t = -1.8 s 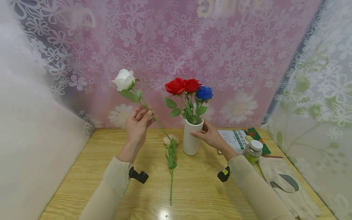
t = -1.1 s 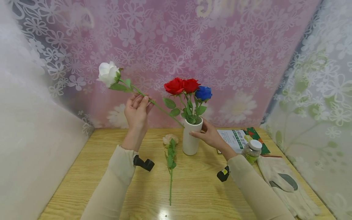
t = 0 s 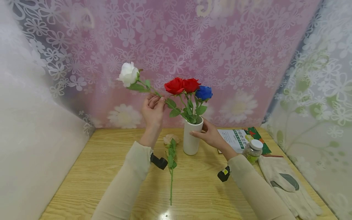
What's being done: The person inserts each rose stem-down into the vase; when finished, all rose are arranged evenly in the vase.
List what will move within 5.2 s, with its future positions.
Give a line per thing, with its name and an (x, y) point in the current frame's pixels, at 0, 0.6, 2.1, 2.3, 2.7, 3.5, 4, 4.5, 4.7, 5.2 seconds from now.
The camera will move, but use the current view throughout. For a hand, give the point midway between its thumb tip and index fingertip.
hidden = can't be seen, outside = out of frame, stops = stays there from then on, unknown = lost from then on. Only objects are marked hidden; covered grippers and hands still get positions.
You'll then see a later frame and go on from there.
white rose: (129, 75) (147, 79) (173, 94) (174, 97) (175, 98) stops
left hand: (165, 96) (176, 102) (190, 113) (190, 118) (191, 118) (179, 136) (173, 150) (174, 159) (175, 159) (176, 163)

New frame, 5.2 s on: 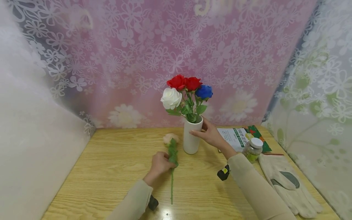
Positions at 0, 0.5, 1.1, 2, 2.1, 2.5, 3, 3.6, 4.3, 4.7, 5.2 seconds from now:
peach rose: (171, 139) (169, 132) (149, 108) (123, 81) (120, 81) (123, 81) (142, 82) (157, 81) (159, 85) (160, 82) (169, 82)
left hand: (176, 162) (174, 155) (167, 132) (158, 102) (157, 100) (161, 97) (175, 100) (186, 101) (188, 103) (188, 101) (190, 105)

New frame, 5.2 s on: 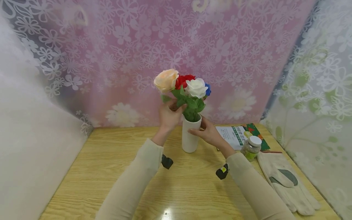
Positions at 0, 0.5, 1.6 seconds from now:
peach rose: (167, 80) (169, 92) (178, 98)
left hand: (188, 104) (187, 114) (193, 117)

